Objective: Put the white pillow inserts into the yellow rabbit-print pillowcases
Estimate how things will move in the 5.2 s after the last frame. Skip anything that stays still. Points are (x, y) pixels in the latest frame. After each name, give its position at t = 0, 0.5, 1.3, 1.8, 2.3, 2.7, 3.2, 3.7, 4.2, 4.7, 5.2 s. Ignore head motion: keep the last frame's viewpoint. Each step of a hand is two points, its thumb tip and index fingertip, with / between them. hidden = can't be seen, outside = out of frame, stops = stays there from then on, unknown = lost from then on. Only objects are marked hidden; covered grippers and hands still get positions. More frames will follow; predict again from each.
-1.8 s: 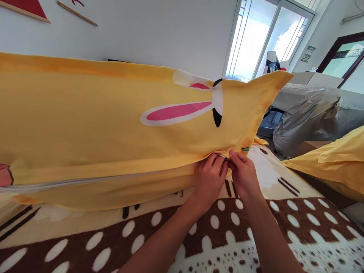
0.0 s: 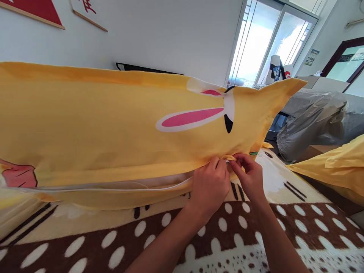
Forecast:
pillow in yellow rabbit-print pillowcase: (149, 142) (150, 141) (150, 141) (149, 145) (147, 146) (146, 149) (136, 154) (110, 158) (111, 157) (125, 157) (129, 156)
left hand: (223, 166)/(224, 172) (232, 177)/(234, 183) (233, 178)/(235, 180) (226, 173)/(228, 179) (217, 166)/(219, 172) (204, 162)/(205, 171) (165, 182)/(168, 189) (130, 181)/(136, 188) (121, 175)/(129, 183) (98, 164)/(105, 169) (93, 171)/(105, 176)
right hand: (230, 162)/(233, 161) (248, 154)/(246, 162) (232, 161)/(231, 164) (236, 170)/(231, 159) (237, 163)/(234, 163) (236, 164)/(233, 163) (234, 167)/(229, 162) (153, 179)/(144, 180) (158, 169)/(154, 169) (161, 167)/(158, 168) (161, 169)/(158, 169)

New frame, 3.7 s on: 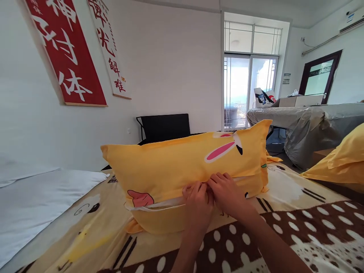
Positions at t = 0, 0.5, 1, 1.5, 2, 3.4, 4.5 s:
pillow in yellow rabbit-print pillowcase: (192, 180) (190, 180) (195, 180) (197, 179) (197, 180) (202, 182) (216, 192)
left hand: (206, 191)/(211, 194) (201, 189)/(205, 192) (183, 186)/(186, 189) (186, 189)/(189, 192) (183, 197)/(188, 200) (215, 207)/(216, 199) (196, 205)/(201, 197)
right hand: (215, 189)/(210, 191) (214, 184)/(210, 185) (215, 183)/(213, 184) (214, 185)/(212, 185) (201, 201)/(192, 194) (213, 188)/(207, 193) (211, 192)/(214, 195)

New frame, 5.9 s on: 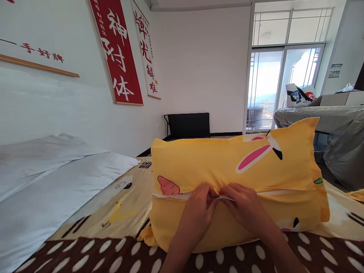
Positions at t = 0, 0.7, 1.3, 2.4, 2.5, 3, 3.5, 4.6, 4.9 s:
pillow in yellow rabbit-print pillowcase: (232, 191) (231, 191) (230, 190) (231, 194) (230, 194) (225, 200) (228, 195) stops
left hand: (214, 199)/(214, 201) (212, 199)/(215, 206) (211, 198)/(215, 205) (169, 205)/(178, 199) (168, 205)/(177, 200) (163, 213)/(173, 211) (171, 211)/(177, 208) (156, 204)/(156, 209) (152, 204)/(152, 206)
right hand: (223, 196)/(221, 198) (223, 197)/(220, 198) (221, 198)/(217, 198) (217, 197)/(216, 198) (217, 197)/(216, 199) (189, 209)/(187, 213) (187, 200)/(182, 207) (187, 203)/(175, 206) (186, 205)/(173, 207)

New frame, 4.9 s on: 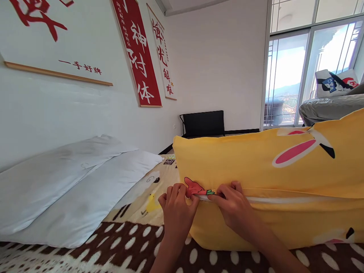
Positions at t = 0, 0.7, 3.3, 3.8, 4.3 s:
pillow in yellow rabbit-print pillowcase: (267, 190) (250, 185) (275, 244) (261, 234) (296, 234)
left hand: (188, 195)/(189, 197) (192, 199)/(194, 201) (134, 189)/(138, 170) (136, 193)/(142, 182) (145, 162)/(142, 171)
right hand: (223, 198)/(210, 199) (223, 202)/(218, 203) outside unknown

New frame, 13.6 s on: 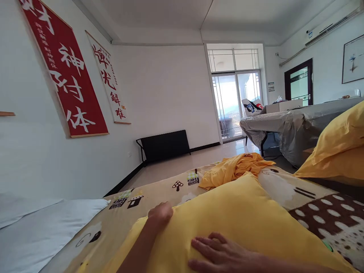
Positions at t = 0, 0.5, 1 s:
pillow in yellow rabbit-print pillowcase: (222, 231) (212, 222) (212, 235)
right hand: outside/(186, 267) (188, 202)/(187, 205) (232, 183)/(233, 189)

